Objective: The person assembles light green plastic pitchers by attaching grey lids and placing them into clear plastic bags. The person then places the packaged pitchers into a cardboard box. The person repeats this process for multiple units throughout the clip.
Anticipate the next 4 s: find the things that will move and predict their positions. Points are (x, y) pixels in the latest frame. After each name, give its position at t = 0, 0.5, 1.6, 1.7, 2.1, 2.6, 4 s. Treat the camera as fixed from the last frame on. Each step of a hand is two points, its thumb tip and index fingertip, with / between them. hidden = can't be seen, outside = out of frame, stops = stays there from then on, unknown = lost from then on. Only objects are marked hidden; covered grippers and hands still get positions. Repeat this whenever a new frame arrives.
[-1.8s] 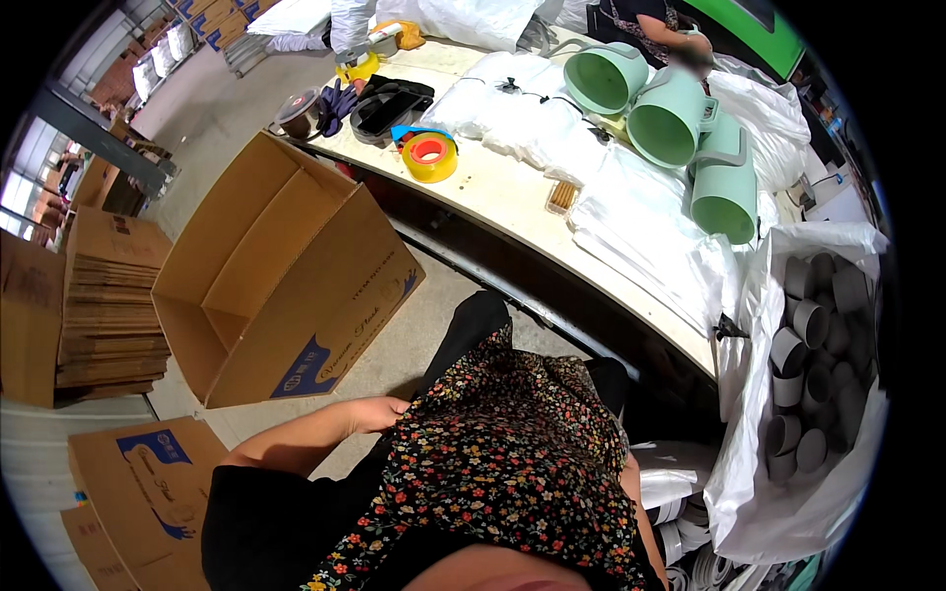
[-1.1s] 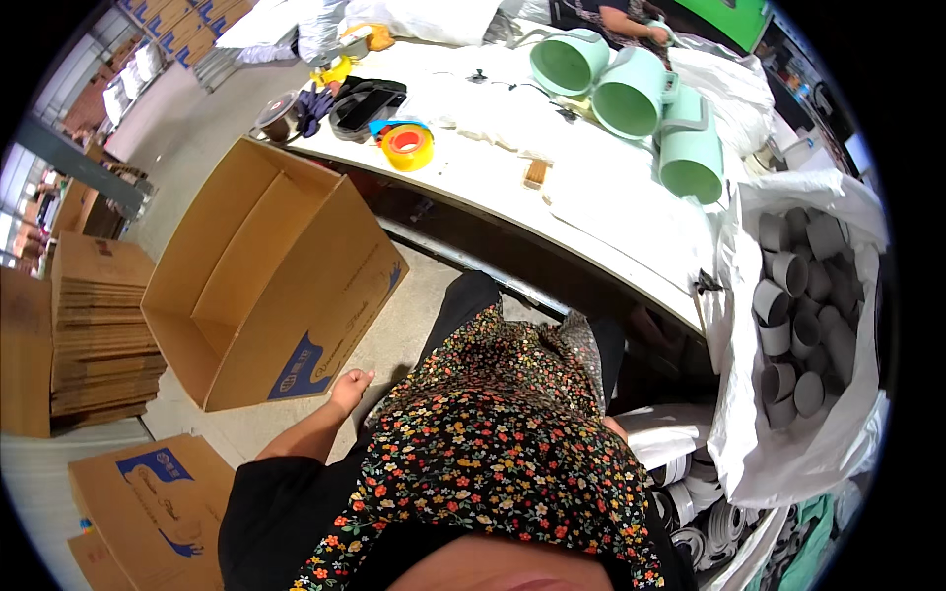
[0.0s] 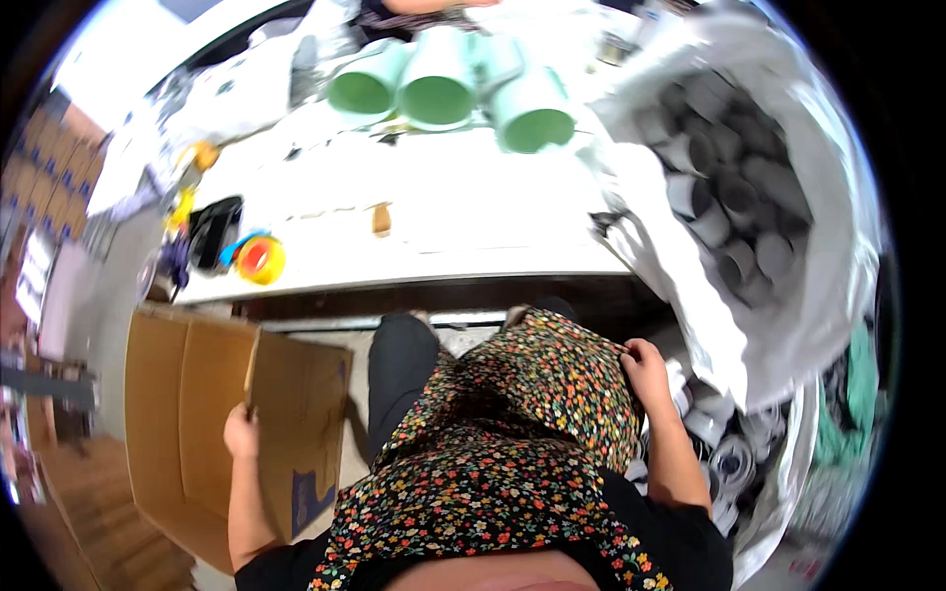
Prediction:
open cardboard box: (229, 421) (260, 448) (270, 423) stops
steel mug with clear lid: (154, 281) (154, 281) (136, 302) (133, 303) (135, 292) (137, 288) (137, 307)
purple gloves: (174, 259) (174, 259) (174, 259) (174, 259) (174, 259) (174, 259) (150, 242)
left hand: (248, 408)/(243, 411) (343, 417)/(332, 406) (160, 305)/(137, 335) (156, 308)/(135, 336) (151, 304)/(136, 321) (149, 306)/(135, 315) (160, 253)/(155, 253)
right hand: (620, 354)/(624, 343) (512, 324)/(512, 314) (520, 328)/(520, 324) (518, 330)/(518, 325) (524, 330)/(521, 322) (526, 330)/(523, 321) (361, 297)/(343, 292)

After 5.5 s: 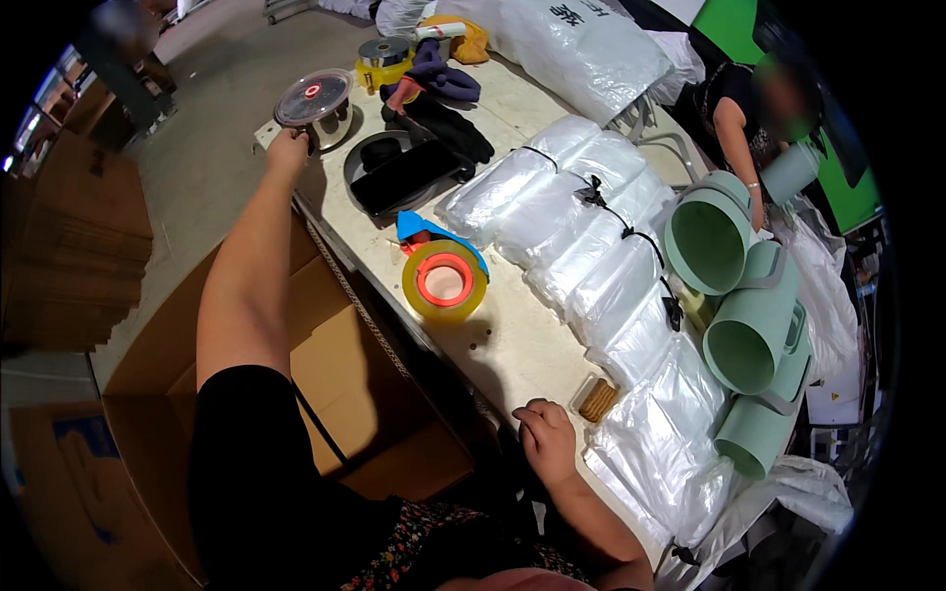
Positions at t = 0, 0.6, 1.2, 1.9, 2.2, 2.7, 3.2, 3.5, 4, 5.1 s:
open cardboard box: (303, 384) (303, 384) (279, 433) outside stops
brown biscuit: hidden hidden hidden hidden hidden hidden (556, 351) (578, 370) outside hidden
light green pitcher: (764, 414) (764, 414) (764, 414) (764, 414) (764, 414) (764, 414) (764, 414) (764, 414) (787, 397) (525, 578)
left hand: (298, 136)/(292, 141) (368, 256)/(355, 211) (395, 492)/(392, 473) (479, 524)/(482, 521) (491, 485)/(504, 481) (560, 371)/(559, 360) (550, 350)/(545, 333) (564, 380)/(557, 358) outside outside
right hand: (527, 422)/(519, 413) (517, 426)/(514, 412) (551, 545)/(557, 538) (613, 585)/(617, 581) outside (554, 590)/(561, 586) (543, 590)/(549, 587) (544, 587)/(550, 584) (790, 455)/(779, 433) (719, 554)/(727, 548)

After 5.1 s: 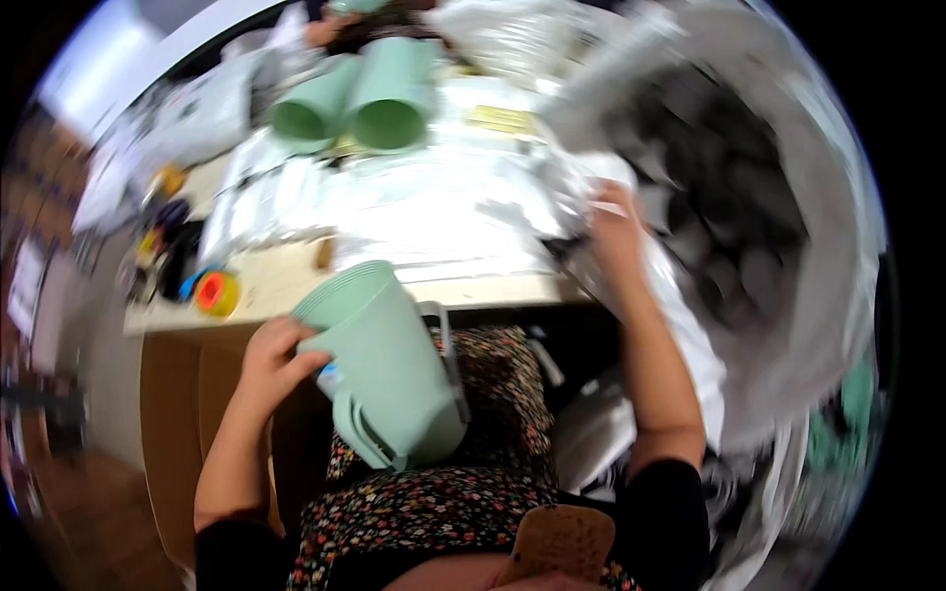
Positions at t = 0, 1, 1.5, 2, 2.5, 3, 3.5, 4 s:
light green pitcher: (387, 366) (372, 315) (424, 308) (436, 313) (459, 311) (478, 354) (503, 383) (495, 377)
grey cup-shaped cap: hidden (418, 444) (425, 439) (415, 435) (415, 432) (398, 434) stops
grey round screw-on lid: hidden hidden hidden (658, 484) (653, 394) (663, 358) (617, 329) (602, 333)
left hand: (331, 358)/(318, 346) (297, 224)/(289, 241) (369, 269)/(356, 225) (412, 335)/(394, 303) (413, 328)/(412, 306) (453, 367)/(459, 334) (473, 433)/(480, 386) (457, 394)/(454, 368)
right hand: (594, 212)/(598, 202) (487, 459)/(476, 427) (654, 440)/(637, 441) (660, 481)/(681, 478) (655, 413)/(673, 384) (658, 370)/(680, 338) (640, 373)/(656, 320) (617, 382)/(626, 333)

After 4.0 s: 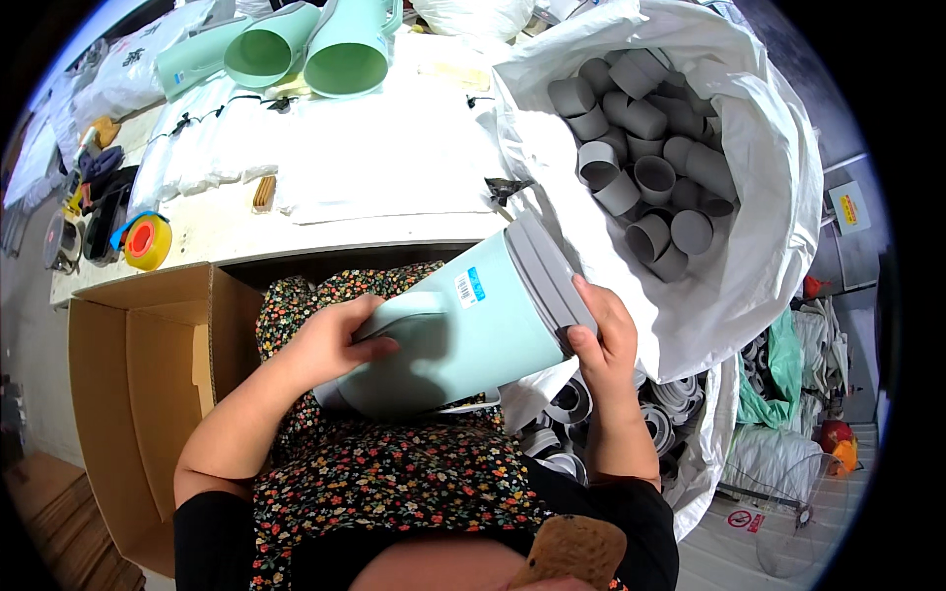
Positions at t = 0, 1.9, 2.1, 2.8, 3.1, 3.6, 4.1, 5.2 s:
light green pitcher: (443, 332) (439, 329) (454, 325) (438, 326) (421, 321) (426, 323) (437, 319) (418, 296)
grey cup-shaped cap: (331, 393) (317, 393) (317, 399) (317, 421) (313, 426) (327, 409) hidden hidden
grey round screw-on lid: (550, 281) (545, 277) (541, 271) (516, 231) (496, 231) (514, 242) (521, 287) (497, 247)
left hand: (393, 348)/(386, 319) (373, 348)/(372, 329) (415, 393)/(406, 368) (373, 358)/(374, 326) (365, 376)/(361, 345) (309, 286)/(303, 264) (379, 325)/(386, 271) (366, 306)/(365, 261)
right hand: (567, 332)/(575, 282) (569, 331)/(572, 283) (559, 314)/(560, 272) (551, 271)/(536, 234) (540, 246)/(517, 219) (582, 260)/(536, 261) (472, 152)/(460, 152) (374, 178)/(377, 184)

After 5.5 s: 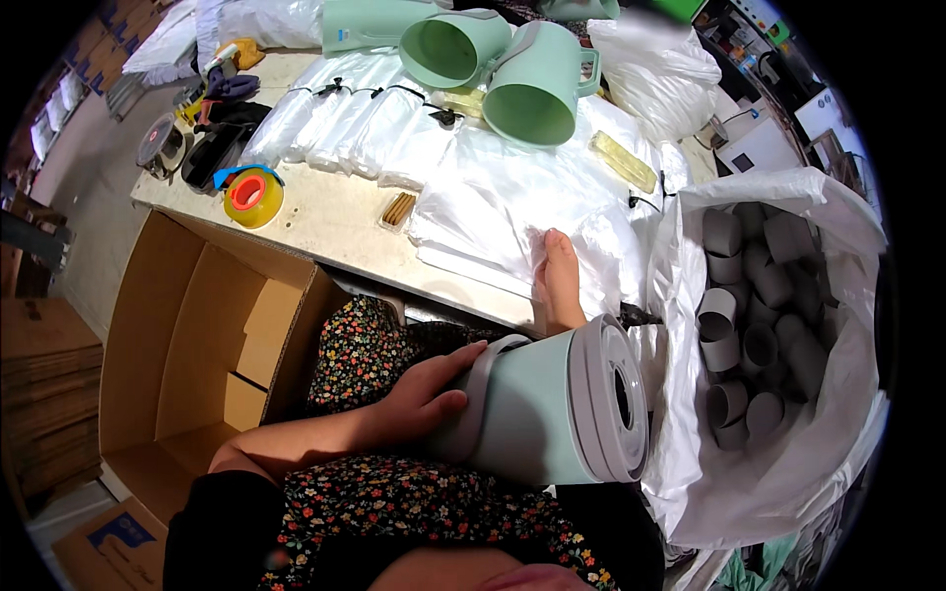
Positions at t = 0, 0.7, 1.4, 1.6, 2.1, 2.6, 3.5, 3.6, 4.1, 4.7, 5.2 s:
light green pitcher: (514, 411) (521, 444) (478, 321) (446, 316) (236, 429) (288, 457) hidden hidden hidden hidden hidden
light green pitcher: (534, 84) (534, 84) (534, 84) (534, 84) (534, 84) (534, 84) (532, 244) (544, 289) (467, 361) (429, 303) (508, 383)
grey cup-shaped cap: hidden hidden hidden hidden hidden hidden hidden hidden hidden (587, 436) (476, 457)
grey round screw-on lid: (609, 399) (629, 427) (535, 227) (493, 211) (246, 472) hidden hidden hidden hidden hidden hidden
clear plastic bag: (532, 225) (599, 246) (486, 296) (431, 331) (231, 440) (288, 443) hidden hidden hidden hidden hidden
left hand: (466, 402)/(482, 345) (572, 339)/(572, 333) (450, 432)/(458, 399) (474, 409)/(486, 374) (211, 423)/(208, 408) (312, 434)/(315, 431) (274, 293)/(286, 268) (290, 306)/(306, 272) (406, 350)/(412, 321) (371, 286)/(390, 293) (432, 397)/(434, 369)
right hand: (548, 238)/(540, 241) (638, 439)/(636, 414) (464, 457)/(468, 440) (439, 480)/(433, 472) (346, 458)/(336, 444) (440, 446)/(440, 430) (667, 302)/(655, 283) (690, 353)/(674, 338) (695, 370)/(700, 359) (598, 455)/(610, 431) (608, 499)/(614, 496)

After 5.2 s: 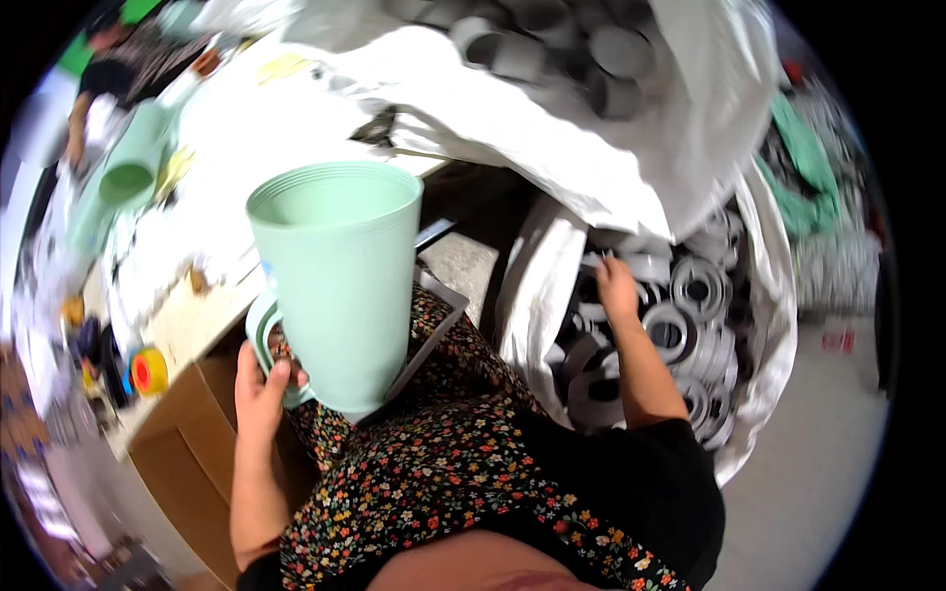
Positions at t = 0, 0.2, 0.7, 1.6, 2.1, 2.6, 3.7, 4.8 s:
light green pitcher: (340, 288) (349, 283) (369, 310) (346, 328) (316, 351) (324, 329) (305, 341) (328, 312)
grey cup-shaped cap: (385, 361) (343, 414) (318, 423) (313, 413) (311, 428) hidden hidden hidden
grey round screw-on lid: hidden hidden (612, 274) (455, 202) (400, 220) (377, 195) (402, 232) (410, 219)
left hand: (283, 359)/(277, 341) (294, 358)/(286, 335) (329, 388)/(314, 336) (379, 404)/(365, 370) (329, 378)/(321, 353) (359, 407)/(357, 368) (268, 330)/(310, 283) (288, 319)/(314, 286)
right hand: (601, 266)/(606, 258) (603, 286)/(619, 273) (603, 278)/(622, 251) (488, 261)/(481, 193) (462, 288)/(433, 214) (410, 233)/(402, 178) (362, 111)/(355, 129) (298, 172)/(301, 179)

